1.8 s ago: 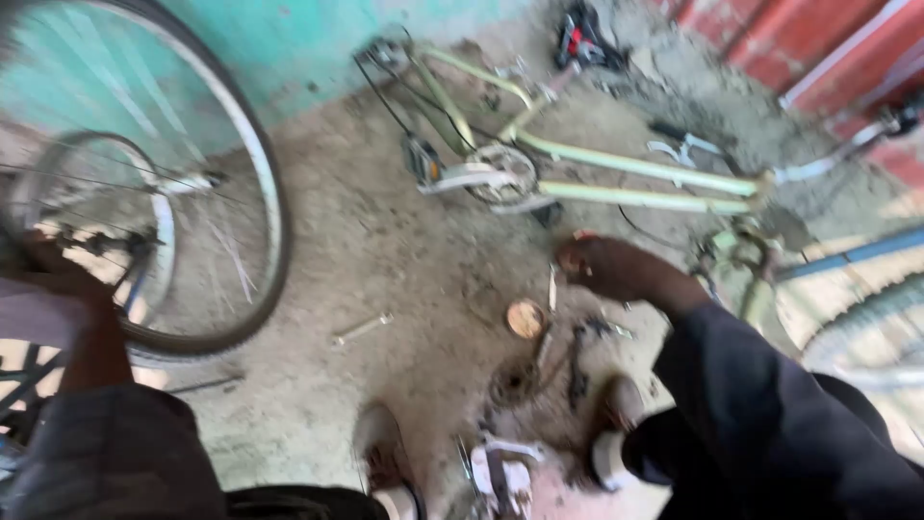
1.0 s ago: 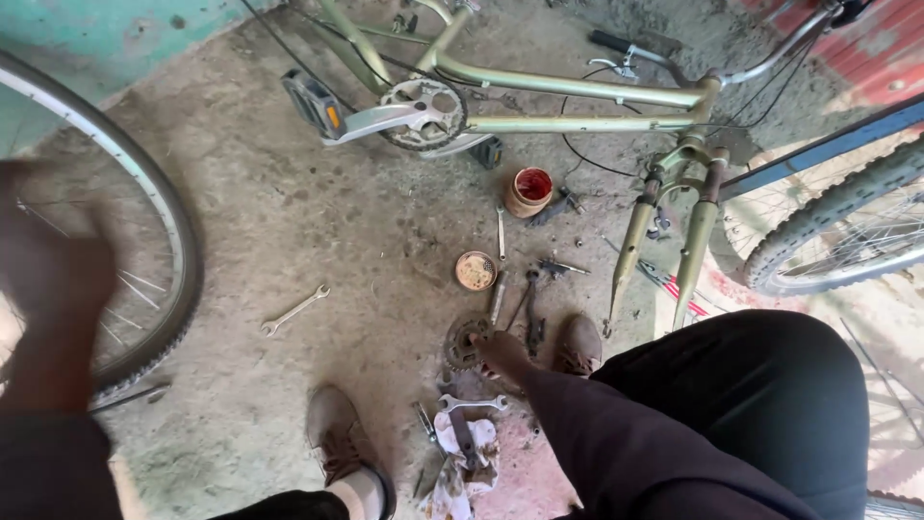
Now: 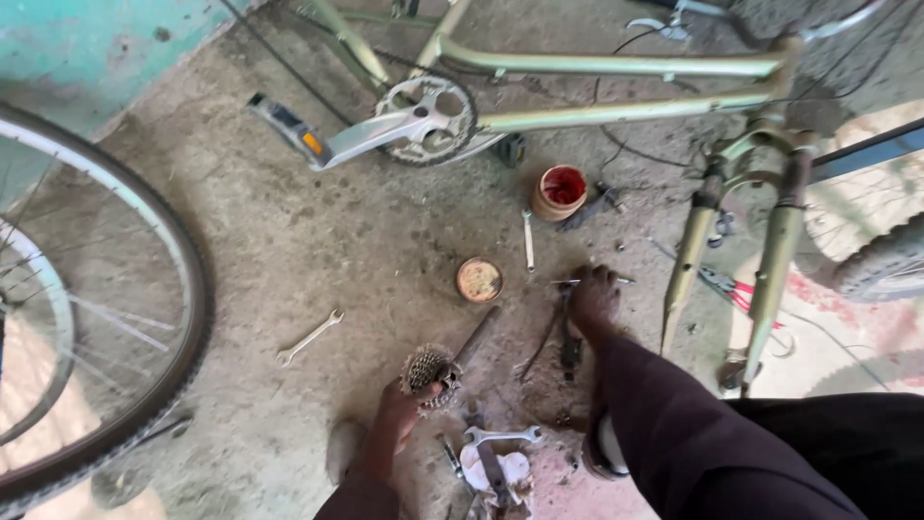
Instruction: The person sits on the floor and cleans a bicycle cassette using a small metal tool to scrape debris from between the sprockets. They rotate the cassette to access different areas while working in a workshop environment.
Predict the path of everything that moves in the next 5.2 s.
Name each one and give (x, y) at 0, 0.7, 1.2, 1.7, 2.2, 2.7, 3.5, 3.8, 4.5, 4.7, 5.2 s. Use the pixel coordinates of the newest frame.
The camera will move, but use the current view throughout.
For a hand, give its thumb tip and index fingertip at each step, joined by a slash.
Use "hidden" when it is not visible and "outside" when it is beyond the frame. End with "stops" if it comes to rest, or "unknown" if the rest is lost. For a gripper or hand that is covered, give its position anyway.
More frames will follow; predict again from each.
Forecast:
bicycle cassette: (430, 376) (423, 370) (451, 365) (417, 380) (414, 372) (414, 372) (414, 372) (414, 372) (403, 342) (400, 332) (380, 164)
small black-handled screwdriver: (576, 282) (450, 348) (491, 343) (526, 311) hidden hidden hidden hidden hidden hidden (453, 167)
long metal socket wrench: (475, 341) (431, 394) (453, 390) (555, 364) (541, 348) stops
stained white rag: (494, 477) (494, 477) (494, 477) (494, 477) (472, 490) (476, 481) (481, 480) (479, 482) (455, 476) (455, 476) hidden
left hand: (436, 392)/(433, 378) (430, 381)/(417, 366) (462, 370)/(446, 353) (416, 391)/(397, 383) (459, 443)/(445, 451) (463, 438)/(469, 447) (473, 438)/(477, 442) (468, 434)/(473, 438) (418, 362)/(389, 335) (407, 350)/(386, 324) (421, 223)/(325, 160)
right hand: (576, 285)/(583, 274) (448, 343)/(453, 352) (489, 345)/(488, 365) (524, 312)/(534, 320) (484, 438)/(495, 444) (469, 467)/(483, 478) (487, 461)/(493, 481) (498, 462)/(504, 473) (480, 342)/(478, 356) (465, 306)/(480, 326) (433, 160)/(436, 191)

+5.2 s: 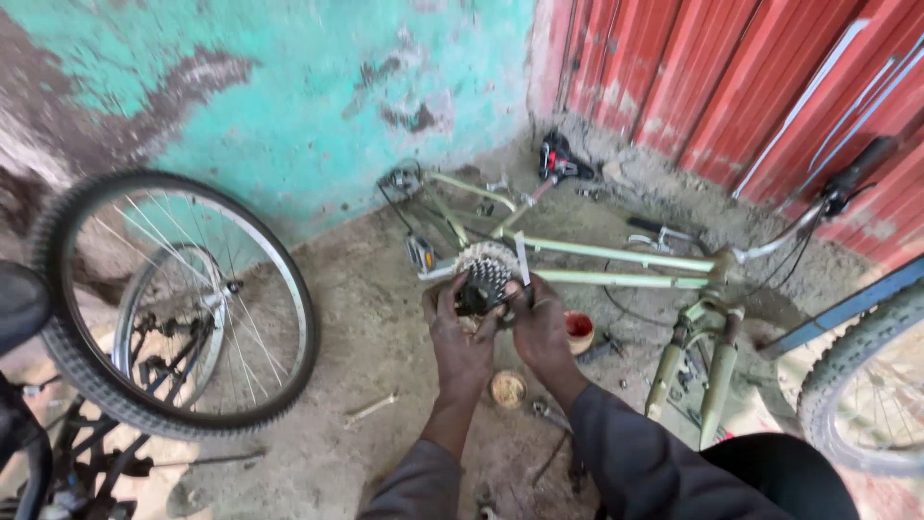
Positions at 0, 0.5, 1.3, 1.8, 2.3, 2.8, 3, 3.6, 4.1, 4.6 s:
bicycle cassette: (487, 279) (483, 311) (449, 285) (451, 283) (465, 278) (456, 281) (450, 282) (457, 287) (465, 290) (480, 287)
small black-handled screwdriver: (523, 269) (524, 245) (492, 297) stops
left hand: (502, 306)/(464, 272) (430, 280)/(495, 267) (419, 265)/(427, 236) (443, 275)/(447, 236) (467, 285)/(456, 242) (452, 281)/(444, 251) (444, 278)/(439, 253) (446, 278)/(453, 256) (441, 278)/(459, 268) (452, 274)/(456, 277)
right hand: (513, 277)/(511, 293) (519, 267)/(513, 251) (515, 335)/(496, 299) (515, 328)/(498, 297) (515, 330)/(498, 292) (515, 330)/(496, 295) (515, 329)/(498, 298) (506, 330)/(494, 300) stops

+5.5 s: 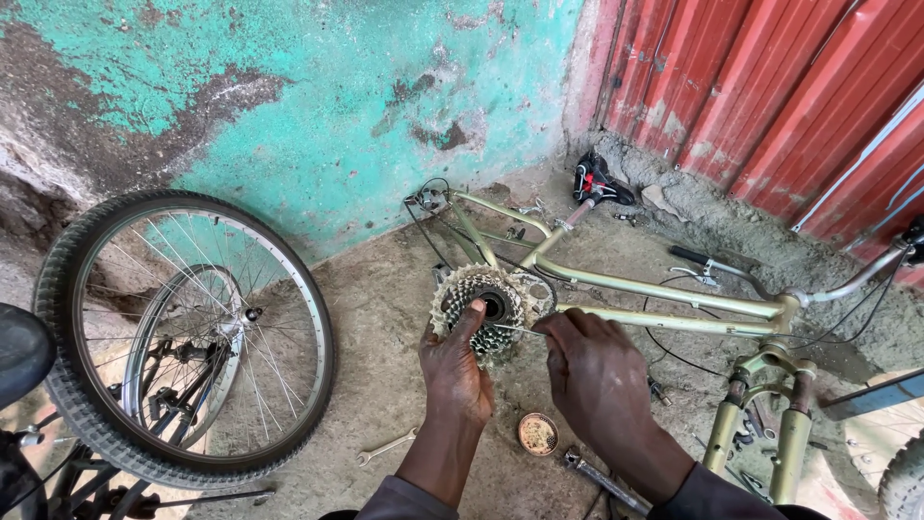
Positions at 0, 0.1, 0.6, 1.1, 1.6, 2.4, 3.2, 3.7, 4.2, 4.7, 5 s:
bicycle cassette: (481, 312) (481, 312) (491, 315) (495, 316) (508, 310) (506, 312) (515, 318) (525, 322) (525, 326) (535, 335) (531, 338)
small black-handled screwdriver: (531, 331) (534, 326) (543, 321) (550, 322) (563, 305) (560, 309) (568, 310) (570, 312) (574, 309) (571, 312) (574, 319)
left hand: (481, 309)/(441, 326) (481, 309)/(446, 320) (491, 313)/(455, 315) (496, 313)/(477, 297) (508, 287)/(454, 294) (512, 297)/(449, 290) (516, 296)/(461, 285) (521, 309)/(477, 287) (530, 310)/(481, 281) (531, 324)/(501, 290) (525, 319)/(489, 293)
right hand: (556, 339)/(545, 332) (567, 337)/(551, 326) (548, 327)/(565, 329) (548, 322)/(570, 336) (573, 308)/(574, 306) (564, 308)/(576, 314) (577, 308)/(591, 308) (573, 305)/(595, 301) (580, 300)/(591, 298) (578, 302)/(588, 302) (578, 308)/(589, 309)

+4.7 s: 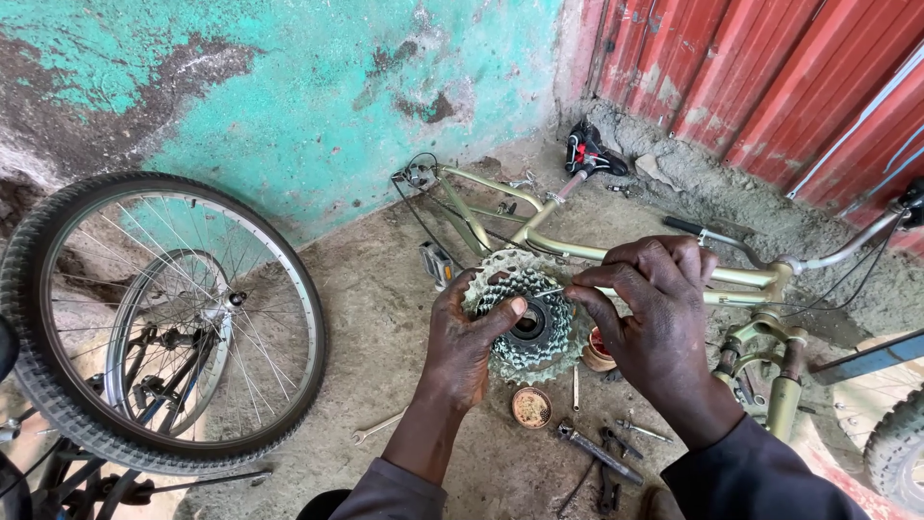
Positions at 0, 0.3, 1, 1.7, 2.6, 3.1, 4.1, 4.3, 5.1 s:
bicycle cassette: (524, 315) (520, 318) (509, 316) (502, 311) (503, 296) (515, 308) (506, 277) (481, 284) (398, 309)
small black-handled screwdriver: (560, 290) (563, 298) (556, 301) (556, 291) (507, 335) (550, 286) (567, 288) (547, 305) (492, 336)
left hand: (520, 304)/(489, 270) (514, 299)/(477, 273) (503, 293)/(462, 275) (496, 275)/(449, 270) (488, 270)/(474, 274) (497, 277)/(501, 288) (433, 281)/(466, 266) (414, 281)/(455, 260) (343, 269)/(402, 271)
right hand: (567, 281)/(577, 280) (567, 287)/(579, 288) (564, 291)/(573, 292) (565, 282)/(576, 284) (523, 324)/(539, 321) (556, 279)/(573, 282) (581, 284)/(539, 284) (551, 297)/(517, 295) (510, 361)/(503, 336)

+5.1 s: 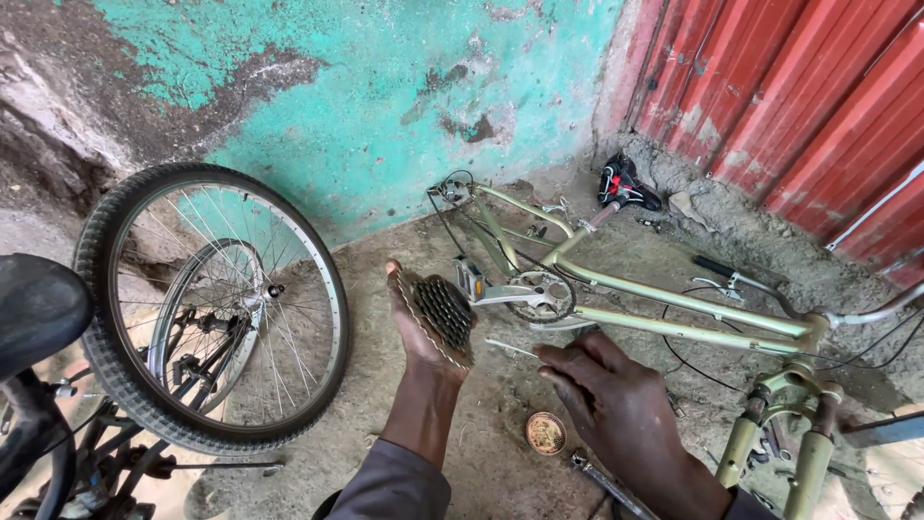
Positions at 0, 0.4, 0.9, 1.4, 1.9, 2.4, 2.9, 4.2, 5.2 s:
bicycle cassette: (436, 316) (448, 331) (455, 326) (472, 330) (461, 330) (462, 328) (455, 331) (452, 347) (448, 350)
small black-handled screwdriver: (528, 352) (503, 352) (502, 343) (509, 339) (512, 345) (506, 342) (503, 345) (505, 363) (512, 371)
left hand: (388, 272)/(443, 280) (396, 286)/(417, 318) (404, 283)/(425, 311) (420, 285)/(441, 301) (408, 287)/(430, 304) (411, 290)/(434, 304) (411, 289)/(421, 293) (411, 283)/(452, 302) (406, 295)/(453, 303)
right hand: (545, 379)/(539, 353) (529, 389)/(515, 358) (533, 393)/(512, 350) (530, 382)/(515, 343) (541, 392)/(526, 353) (538, 392)/(519, 345) (543, 389)/(522, 349) (546, 400)/(522, 370) (550, 408)/(529, 380)

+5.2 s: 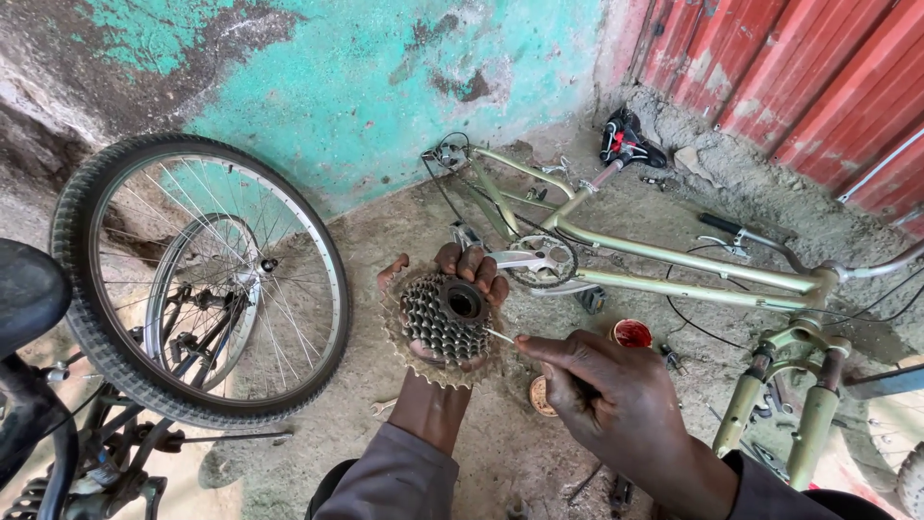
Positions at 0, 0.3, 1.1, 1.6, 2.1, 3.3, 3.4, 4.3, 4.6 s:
bicycle cassette: (442, 321) (446, 323) (440, 333) (454, 342) (461, 345) (538, 277) (526, 276) (543, 286) (551, 289)
small black-handled screwdriver: (508, 339) (496, 341) (530, 338) (529, 315) (531, 315) (619, 275) (618, 274) (602, 271) (612, 270)
left hand: (396, 266)/(443, 272) (396, 263)/(445, 272) (401, 262)/(445, 282) (422, 260)/(465, 292) (426, 268)/(481, 294) (490, 269)/(510, 256) (505, 277)/(486, 271) (553, 273)/(486, 250) (561, 269)/(494, 250)
right hand: (549, 376)/(526, 349) (542, 375)/(516, 345) (555, 352)/(536, 334) (547, 334)/(541, 317) (555, 326)/(546, 315) (589, 290)/(581, 300) (590, 286)/(573, 290) (608, 267)/(615, 268) (623, 272)/(632, 274)

